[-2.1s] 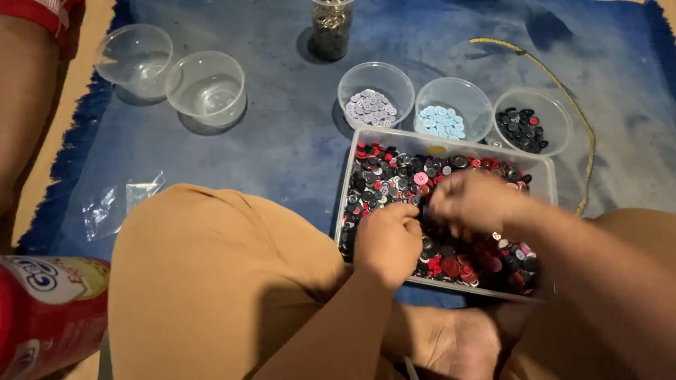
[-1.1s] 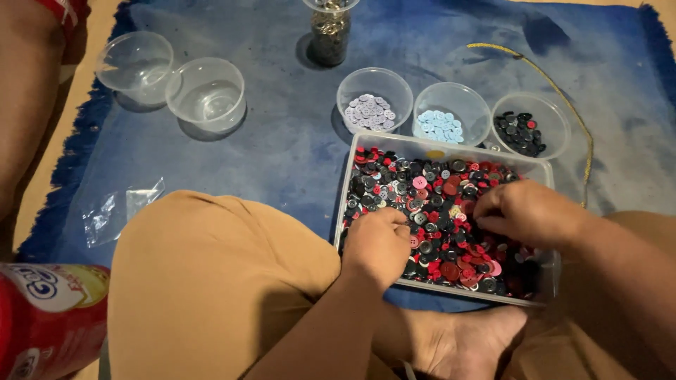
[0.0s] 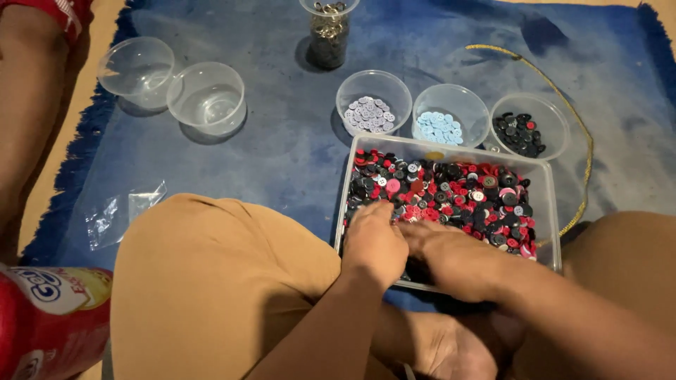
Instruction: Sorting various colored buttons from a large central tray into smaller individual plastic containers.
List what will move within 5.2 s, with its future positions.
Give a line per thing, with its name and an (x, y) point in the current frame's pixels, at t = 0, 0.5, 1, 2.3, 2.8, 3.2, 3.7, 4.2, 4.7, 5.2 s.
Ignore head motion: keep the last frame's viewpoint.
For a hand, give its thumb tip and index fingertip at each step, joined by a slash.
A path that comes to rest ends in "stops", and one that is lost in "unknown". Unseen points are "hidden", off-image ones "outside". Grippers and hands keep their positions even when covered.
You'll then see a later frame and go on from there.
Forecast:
small lavender button: hidden hidden hidden hidden (441, 220) (421, 229) (428, 201) (435, 175) hidden hidden
left hand: (393, 226)/(392, 210) (393, 224)/(399, 212) (382, 202)/(375, 185) (381, 246)/(388, 249) (402, 237)/(413, 248) (407, 234)/(415, 237) (392, 240)/(403, 233) (393, 256)/(397, 257) (398, 248)/(400, 250) (398, 260)/(407, 258)
right hand: (427, 270)/(395, 251) (495, 223)/(481, 225) (386, 261)/(376, 236) (422, 222)/(425, 223) (447, 225)/(435, 217) (431, 224)/(426, 225) (458, 186)/(457, 190) (444, 180)/(444, 182) (421, 116)/(417, 108) (436, 266)/(431, 260)

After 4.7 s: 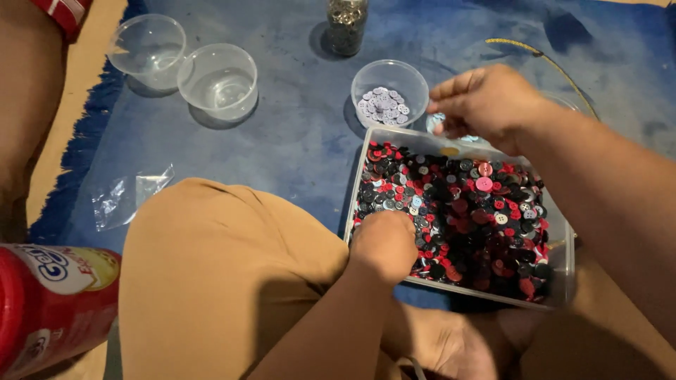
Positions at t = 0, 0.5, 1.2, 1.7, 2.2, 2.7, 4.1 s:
small pale blue button: hidden hidden hidden (411, 208) (430, 219) (424, 225) hidden
left hand: (405, 240)/(406, 243) (404, 252)/(412, 252) (416, 254)/(420, 263) (407, 216)/(409, 217) (417, 221)/(416, 223) (410, 231)/(416, 234) (404, 226)/(411, 224)
right hand: (437, 106)/(433, 98) (442, 261)/(438, 255) (439, 251)/(439, 248) (418, 210)/(419, 209) (437, 214)/(437, 220) (430, 225)/(430, 228) (447, 192)/(447, 188)

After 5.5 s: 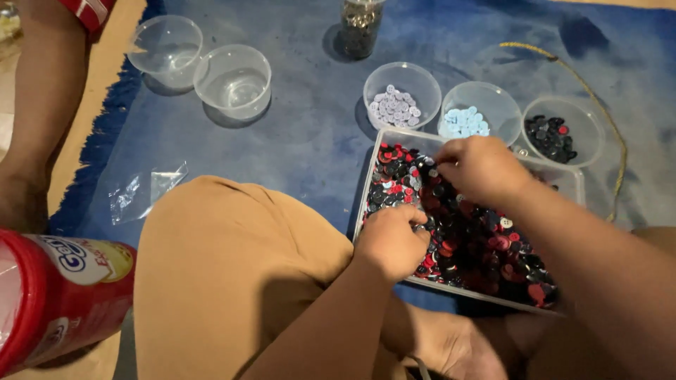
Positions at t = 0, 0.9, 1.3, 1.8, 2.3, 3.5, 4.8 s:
right hand: (445, 170)/(441, 166) (430, 181)/(426, 183) (437, 214)/(428, 218) (459, 216)/(454, 215) (453, 114)/(445, 105) (450, 201)/(448, 198) (500, 221)/(492, 213)

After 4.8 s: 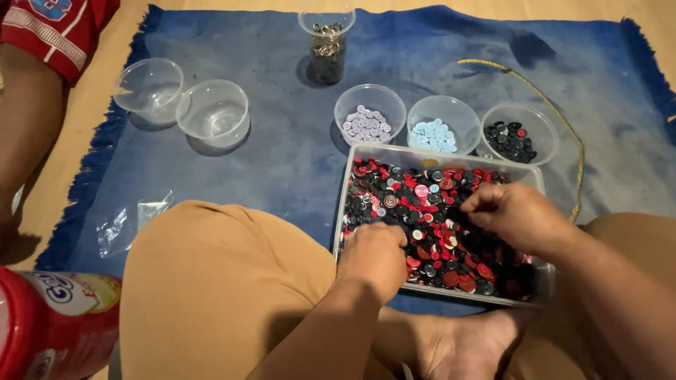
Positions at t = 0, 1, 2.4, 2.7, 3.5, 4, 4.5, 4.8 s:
left hand: (397, 253)/(405, 246) (395, 250)/(401, 254) (396, 250)/(400, 241) (396, 250)/(400, 243) (395, 249)/(403, 245) (391, 240)/(398, 213) (390, 249)/(395, 247) (391, 247)/(391, 255)
right hand: (473, 223)/(466, 217) (448, 228)/(447, 227) (527, 155)/(518, 152) (530, 153)/(529, 147) (446, 235)/(449, 232) (484, 178)/(481, 166) (444, 249)/(441, 247) (463, 214)/(458, 202)

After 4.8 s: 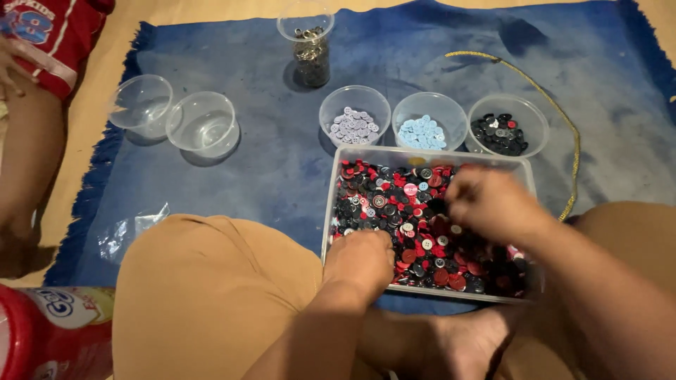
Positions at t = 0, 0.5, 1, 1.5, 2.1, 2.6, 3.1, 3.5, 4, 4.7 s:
left hand: (384, 253)/(385, 260) (393, 251)/(392, 259) (399, 256)/(400, 264) (396, 258)/(398, 259) (395, 258)/(398, 257) (393, 258)/(396, 258) (394, 263)/(394, 267) (397, 260)/(395, 260) (399, 244)/(401, 243) (391, 239)/(400, 235)
right hand: (455, 215)/(450, 203) (459, 271)/(445, 259) (449, 246)/(448, 243) (481, 187)/(476, 186) (535, 126)/(537, 120) (535, 133)/(540, 126) (476, 220)/(471, 205) (410, 258)/(399, 249) (418, 242)/(407, 236) (475, 216)/(450, 201)

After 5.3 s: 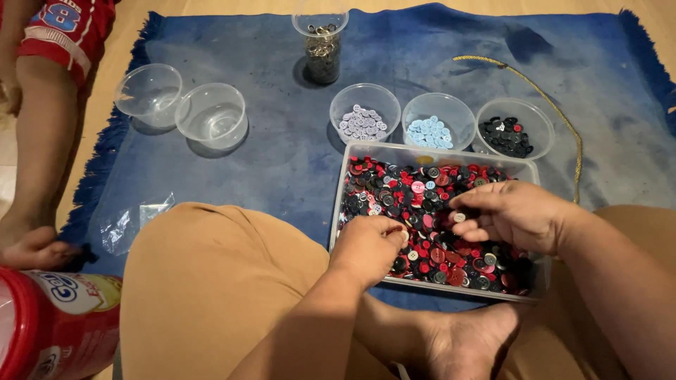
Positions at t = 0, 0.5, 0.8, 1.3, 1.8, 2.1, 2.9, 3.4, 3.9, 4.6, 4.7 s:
left hand: (398, 237)/(402, 236) (399, 236)/(401, 235) (396, 237)/(401, 236) (396, 239)/(400, 237) (396, 241)/(398, 238) (400, 245)/(404, 249) (397, 248)/(409, 244) (407, 261)/(415, 252) stops
right hand: (466, 199)/(454, 207) (467, 210)/(457, 206) (470, 193)/(460, 198) (490, 163)/(482, 159) (530, 145)/(523, 141) (459, 223)/(442, 217) (458, 229)/(451, 226) (455, 257)/(452, 253) (456, 254)/(450, 251) (421, 136)/(422, 143) (425, 134)/(426, 135)

